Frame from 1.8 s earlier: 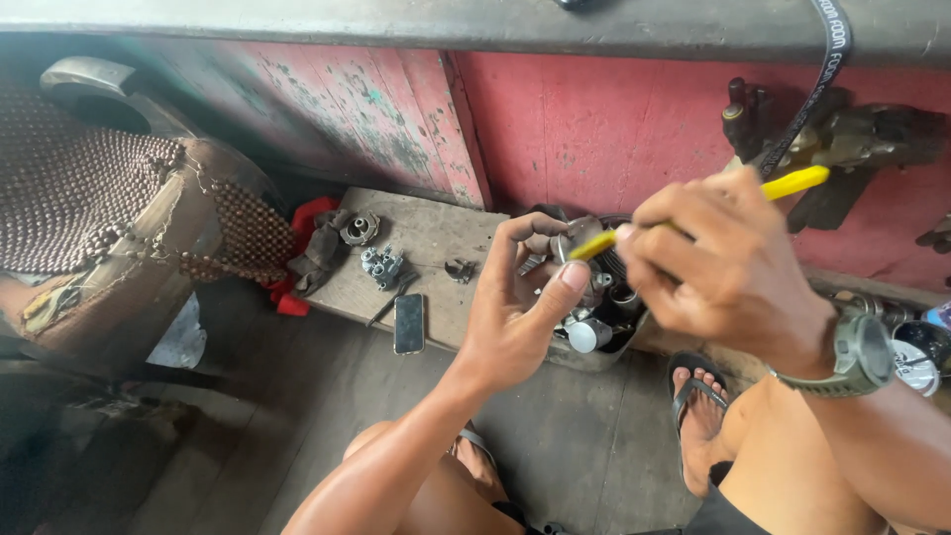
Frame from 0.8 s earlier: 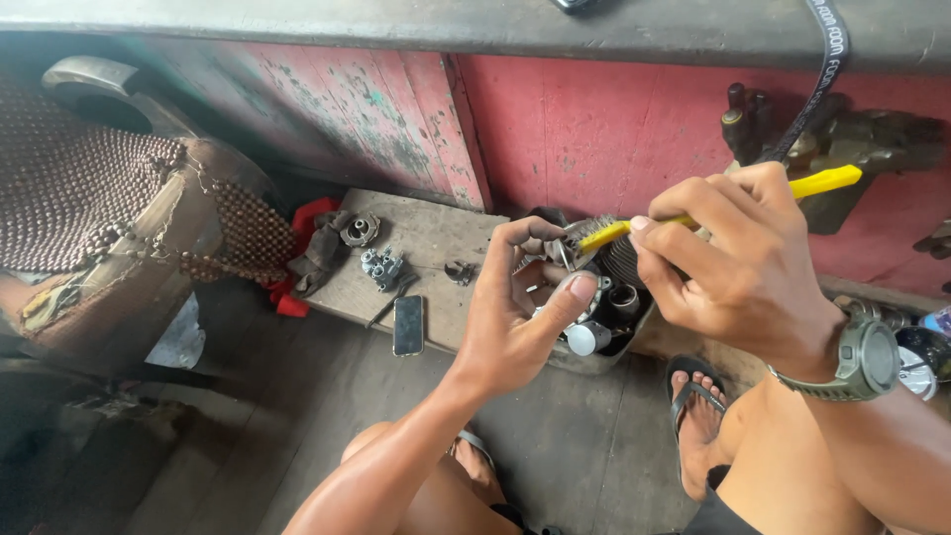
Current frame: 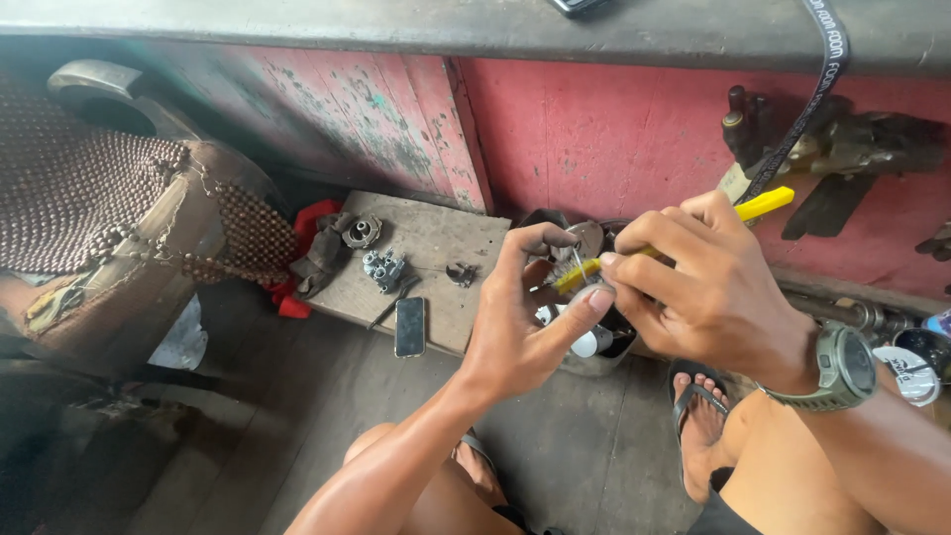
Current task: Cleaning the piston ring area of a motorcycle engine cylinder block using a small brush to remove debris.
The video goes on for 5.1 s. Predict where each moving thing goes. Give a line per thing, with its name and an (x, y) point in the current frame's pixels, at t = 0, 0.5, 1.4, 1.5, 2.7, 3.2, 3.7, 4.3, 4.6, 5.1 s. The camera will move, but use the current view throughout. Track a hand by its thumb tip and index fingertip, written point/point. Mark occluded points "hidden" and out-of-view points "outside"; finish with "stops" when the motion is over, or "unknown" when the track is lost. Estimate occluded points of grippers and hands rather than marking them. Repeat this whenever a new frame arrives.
small yellow brush: (673, 238) (713, 213) (707, 216) (693, 227) (681, 229) (694, 216) (690, 222) (687, 220) (680, 222) (668, 231)
left hand: (604, 294)/(568, 242) (597, 289)/(560, 238) (608, 298)/(569, 243) (608, 298)/(569, 243) (611, 304)/(563, 234) (616, 300)/(571, 228) (627, 301)/(584, 220) (624, 304)/(577, 221) (625, 299)/(581, 216) (631, 304)/(587, 217)
right hand: (612, 263)/(610, 270) (637, 230)/(649, 247) (633, 240)/(642, 256) (625, 255)/(631, 269) (617, 255)/(627, 265) (629, 236)/(638, 251) (626, 241)/(637, 250) (624, 239)/(637, 248) (626, 241)/(631, 247) (627, 254)/(624, 257)

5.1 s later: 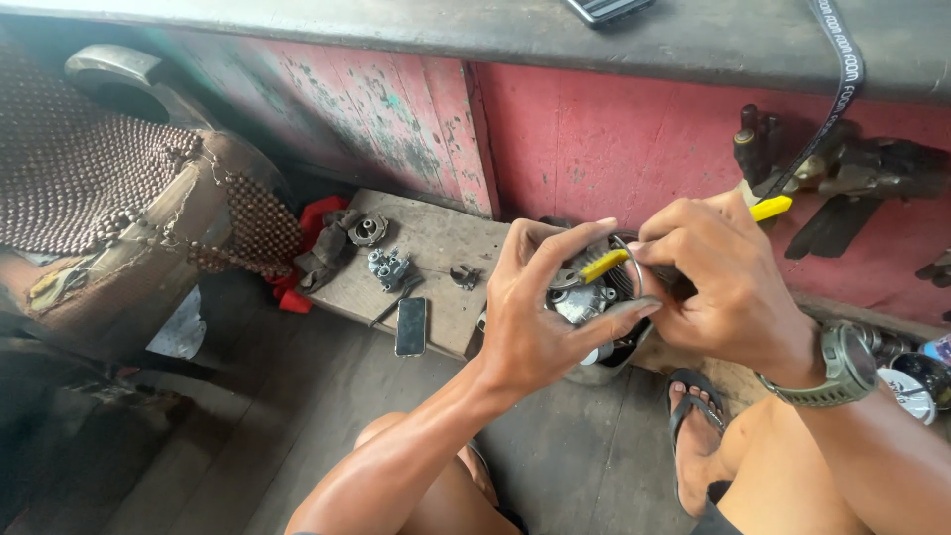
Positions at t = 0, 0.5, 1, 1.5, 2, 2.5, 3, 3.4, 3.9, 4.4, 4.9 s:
small yellow brush: (685, 238) (702, 230) (692, 233) (677, 243) (689, 234) (664, 248) (688, 233) (663, 250) (684, 230) (664, 245) (667, 248)
left hand: (647, 306)/(608, 220) (642, 305)/(600, 217) (647, 307)/(591, 224) (636, 312)/(588, 227) (640, 309)/(592, 225) (630, 323)/(586, 237) (635, 319)/(587, 230) (631, 324)/(587, 239) (634, 318)/(584, 231) stops
right hand: (644, 258)/(640, 261) (643, 246)/(652, 247) (639, 253)/(645, 254) (633, 267)/(639, 263) (636, 256)/(646, 256) (619, 271)/(630, 278) (641, 253)/(648, 254) (619, 279)/(632, 279) (638, 250)/(646, 256) (618, 276)/(630, 273) (621, 275)/(633, 279)

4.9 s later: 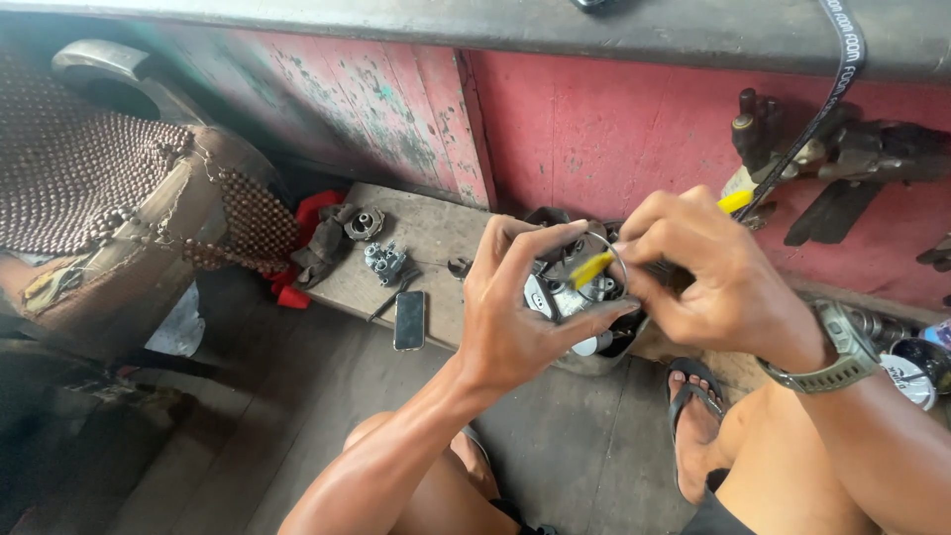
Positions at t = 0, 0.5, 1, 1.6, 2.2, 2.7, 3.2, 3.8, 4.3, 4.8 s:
small yellow brush: (663, 238) (683, 218) (670, 228) (689, 219) (677, 225) (675, 228) (674, 240) (659, 242) (666, 233) (649, 238)
thin metal piston ring: (596, 267) (595, 265) (592, 259) (596, 256) (585, 262) (581, 264) (578, 262) (567, 262) (566, 255) (559, 261)
left hand: (626, 309)/(579, 222) (630, 304)/(579, 220) (624, 295)/(571, 218) (626, 297)/(569, 217) (612, 300)/(561, 226) (608, 301)/(559, 229) (605, 298)/(567, 238) (593, 297)/(561, 235) (594, 296)/(559, 215) (585, 305)/(553, 221)
right hand: (616, 267)/(628, 270) (630, 243)/(639, 251) (616, 255)/(622, 256) (629, 244)/(635, 253) (614, 247)/(624, 258) (616, 242)/(620, 250) (621, 244)/(628, 240) (605, 255)/(611, 241) (611, 252)/(621, 239) (601, 262)/(609, 244)

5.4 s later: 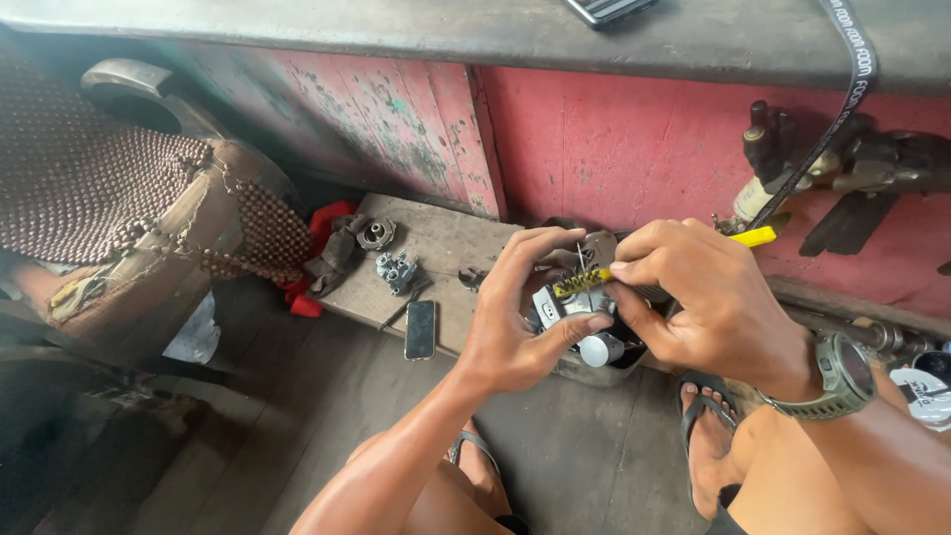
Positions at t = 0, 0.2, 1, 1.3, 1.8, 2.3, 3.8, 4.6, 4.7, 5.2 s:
small yellow brush: (664, 262) (695, 245) (681, 247) (682, 250) (671, 256) (695, 247) (692, 236) (677, 251) (667, 258) (650, 253)
thin metal piston ring: (582, 276) (574, 273) (569, 268) (572, 266) (577, 277) (583, 270) (557, 262) (552, 258) (575, 265) (592, 270)
left hand: (608, 320)/(581, 236) (599, 317)/(570, 233) (594, 310)/(569, 230) (598, 306)/(577, 230) (600, 317)/(585, 240) (598, 307)/(591, 238) (517, 249)/(575, 229) (588, 310)/(535, 205) (597, 316)/(535, 207) (607, 323)/(537, 221)
right hand: (616, 282)/(623, 277) (644, 260)/(660, 257) (625, 264)/(638, 264) (628, 265)/(642, 263) (613, 271)/(628, 273) (633, 261)/(649, 263) (655, 235)/(661, 226) (633, 258)/(631, 243) (625, 270)/(619, 259) (613, 279)/(608, 278)

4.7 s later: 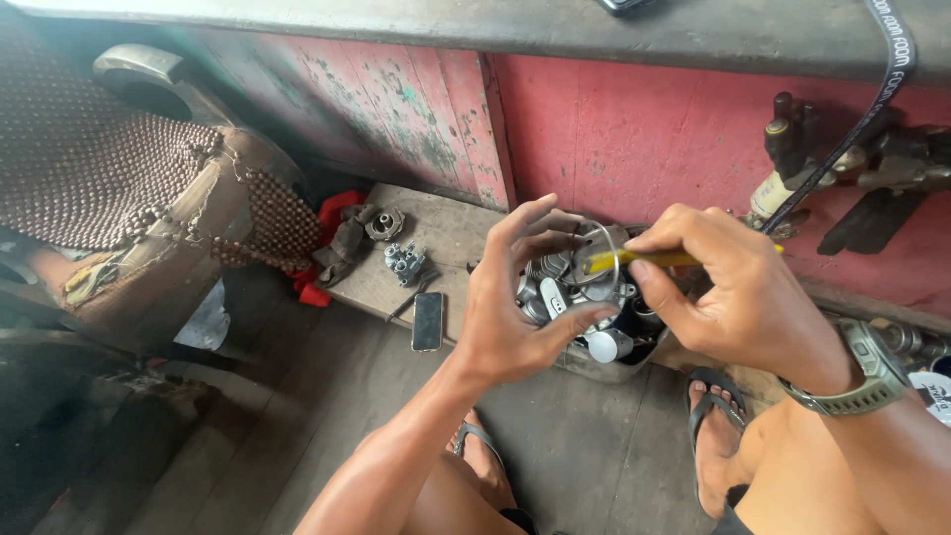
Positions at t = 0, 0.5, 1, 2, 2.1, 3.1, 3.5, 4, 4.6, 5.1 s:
small yellow brush: (685, 256) (667, 250) (683, 237) (681, 247) (679, 247) (684, 244) (684, 243) (680, 249) stops
thin metal piston ring: (590, 262) (607, 267) (609, 274) (606, 288) stops
left hand: (612, 314)/(549, 201) (621, 321)/(551, 215) (619, 322)/(560, 228) (621, 326)/(629, 260) (626, 334)/(623, 258) (622, 316)/(603, 234) (627, 324)/(595, 228) (631, 327)/(597, 237) stops
right hand: (640, 267)/(634, 255) (628, 276)/(623, 275) (640, 259)/(639, 249) (636, 270)/(631, 271) (632, 270)/(626, 268) (631, 268)/(629, 264) (628, 268)/(626, 263) (628, 274)/(633, 277) (631, 274)/(630, 268) (630, 281)/(632, 276)

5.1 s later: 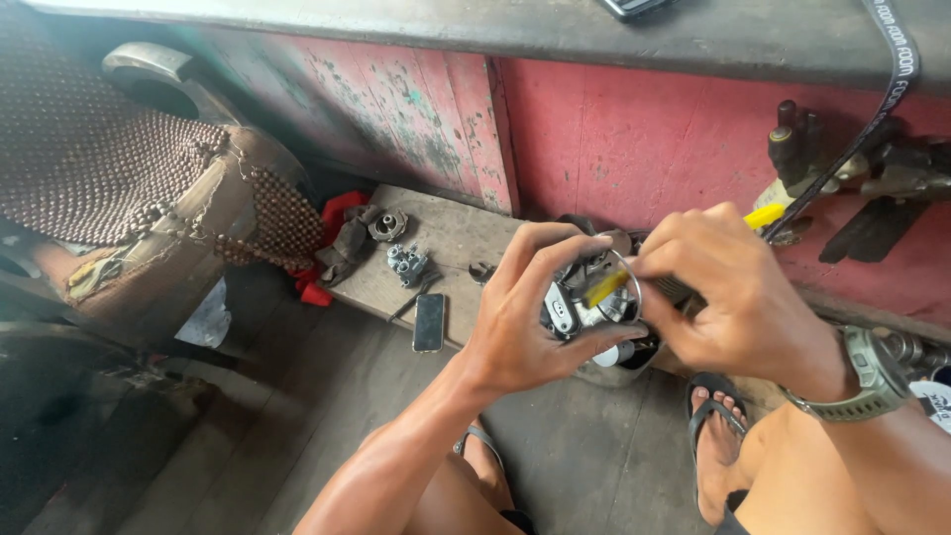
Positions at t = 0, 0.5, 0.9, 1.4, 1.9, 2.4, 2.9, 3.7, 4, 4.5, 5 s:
small yellow brush: (685, 253) (706, 237) (685, 252) (689, 253) (692, 251) (699, 247) (713, 235) (722, 232) (733, 231) (722, 239) (716, 245)
thin metal piston ring: (609, 285) (611, 283) (606, 280) (608, 282) (607, 276) (607, 278) (602, 275) (612, 279) (616, 274) stops
left hand: (634, 333)/(599, 238) (634, 328)/(599, 236) (631, 321)/(595, 232) (637, 327)/(597, 234) (640, 324)/(591, 219) (637, 325)/(584, 217) (634, 325)/(578, 214) (640, 327)/(590, 223) (642, 319)/(602, 237) (642, 318)/(605, 243) (636, 309)/(606, 246)
right hand: (636, 283)/(638, 278) (650, 258)/(648, 255) (630, 282)/(638, 276) (635, 282)/(640, 277) (638, 279)/(642, 274) (637, 275)/(641, 274) (652, 250)/(658, 255) (656, 247)/(663, 257) (664, 243)/(668, 251) (651, 257)/(657, 269) (649, 264)/(653, 273)

